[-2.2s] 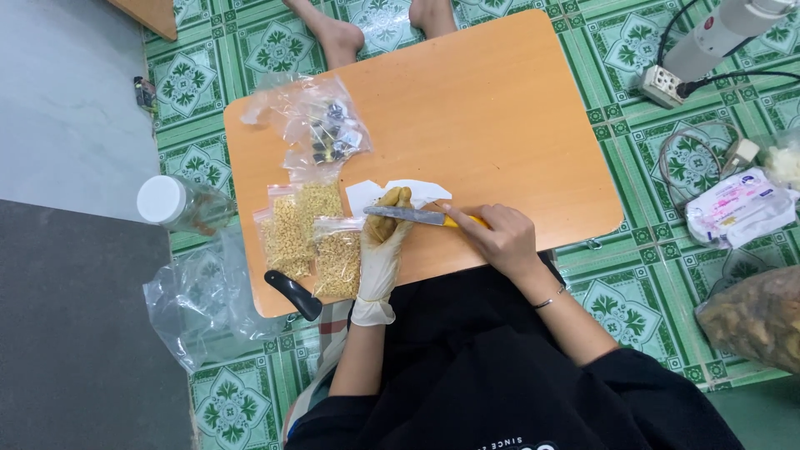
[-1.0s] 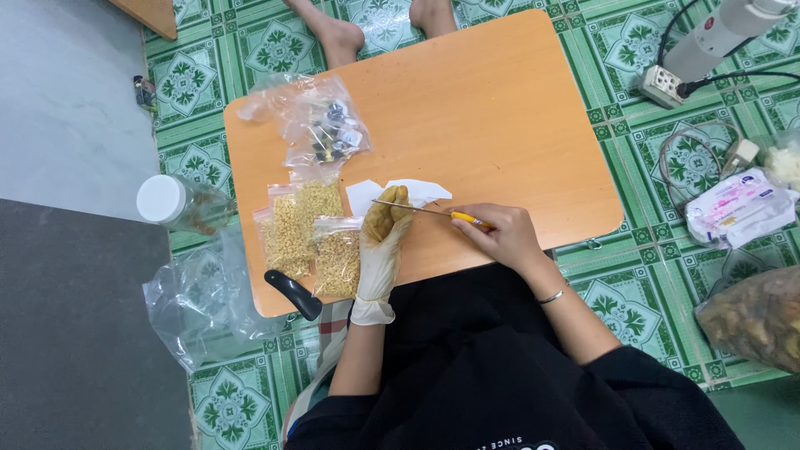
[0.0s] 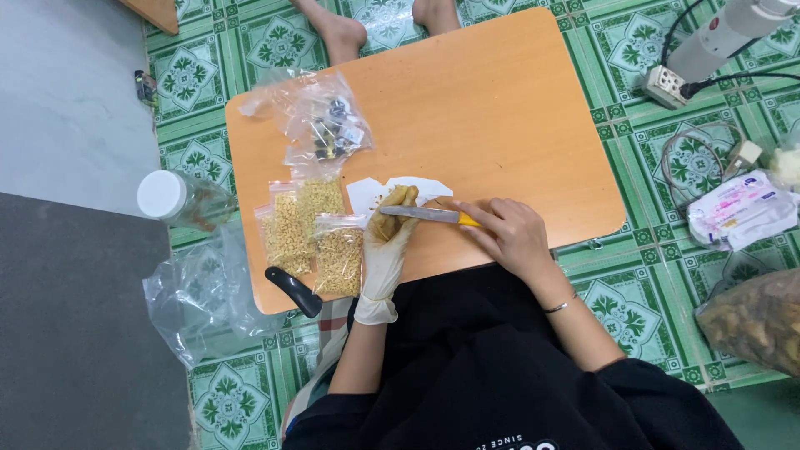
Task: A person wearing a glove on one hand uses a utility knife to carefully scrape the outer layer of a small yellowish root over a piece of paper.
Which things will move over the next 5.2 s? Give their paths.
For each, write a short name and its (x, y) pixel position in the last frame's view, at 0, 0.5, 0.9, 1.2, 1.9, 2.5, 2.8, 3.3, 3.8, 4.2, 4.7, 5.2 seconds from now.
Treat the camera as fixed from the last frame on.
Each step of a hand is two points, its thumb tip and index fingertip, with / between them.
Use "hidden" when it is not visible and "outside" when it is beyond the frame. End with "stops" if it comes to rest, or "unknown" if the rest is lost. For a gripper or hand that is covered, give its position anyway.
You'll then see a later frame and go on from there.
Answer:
yellow-handled knife: (450, 216) (467, 211) (458, 218) (458, 217) (460, 220) (483, 201) (491, 185) (471, 205) (463, 217) (478, 196) (472, 205) (470, 206)
left hand: (421, 223)/(401, 190) (418, 223)/(398, 189) (416, 221)/(398, 188) (415, 220)/(397, 188) (418, 221)/(399, 189) (416, 221)/(402, 187) (397, 211)/(389, 183) (388, 208)/(396, 184) (385, 208)/(398, 182) (388, 208)/(394, 179) (402, 211)/(399, 180) (404, 215)/(398, 185)
right hand: (463, 226)/(459, 205) (481, 223)/(474, 209) (473, 226)/(475, 217) (472, 225)/(472, 216) (474, 229)/(465, 208) (492, 218)/(495, 195) (499, 207)/(502, 193) (486, 220)/(488, 207) (480, 228)/(482, 215) (490, 213)/(494, 202) (485, 219)/(492, 205) (487, 221)/(488, 206)

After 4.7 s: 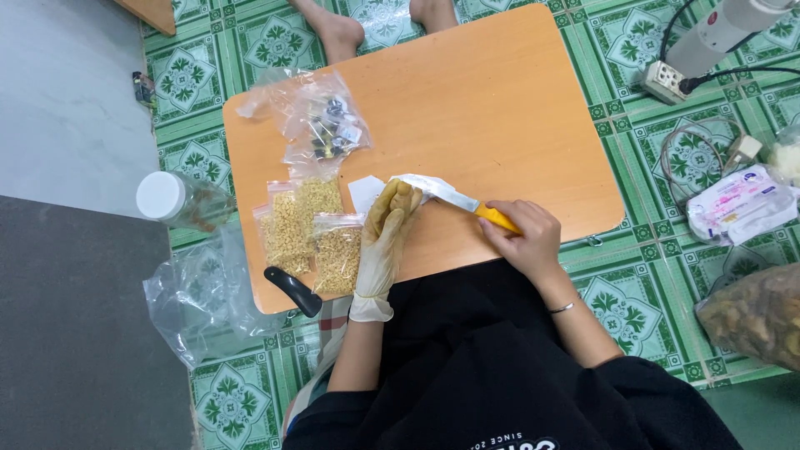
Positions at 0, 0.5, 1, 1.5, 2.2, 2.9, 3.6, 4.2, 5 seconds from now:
yellow-handled knife: (469, 205) (467, 206) (470, 201) (469, 203) (475, 201) (472, 201) (467, 213) (463, 213) (456, 218)
left hand: (399, 212)/(395, 181) (400, 216)/(394, 186) (403, 216)/(397, 186) (403, 217)/(396, 185) (388, 212)/(396, 185) (363, 206)/(401, 193) (370, 201)/(390, 190) (382, 208)/(397, 185) (382, 208)/(395, 186)
right hand: (482, 219)/(489, 205) (484, 221)/(485, 205) (485, 217)/(486, 202) (486, 220)/(486, 203) (488, 220)/(491, 202) (487, 217)/(497, 206) (490, 226)/(489, 213) (479, 227)/(477, 213) (475, 230)/(472, 217)

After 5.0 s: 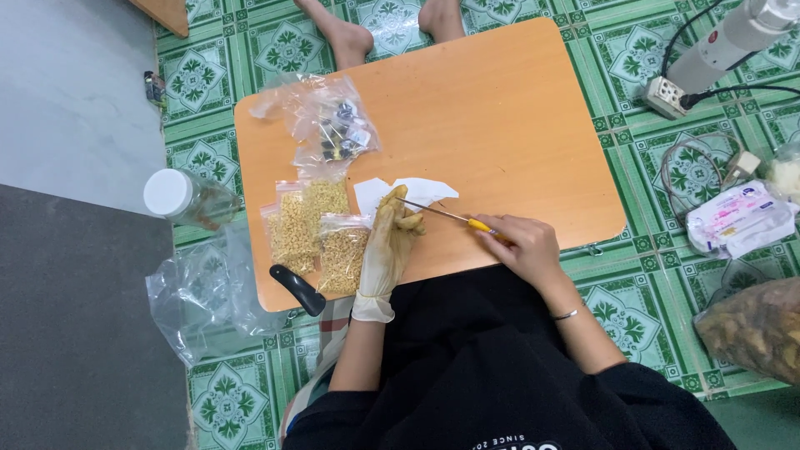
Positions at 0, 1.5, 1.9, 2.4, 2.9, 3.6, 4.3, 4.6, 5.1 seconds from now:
yellow-handled knife: (460, 219) (464, 215) (466, 212) (474, 209) (461, 221) (462, 216) (461, 219) (464, 214) (469, 213)
left hand: (386, 208)/(400, 187) (385, 207)/(396, 185) (389, 209)/(397, 186) (402, 213)/(399, 185) stops

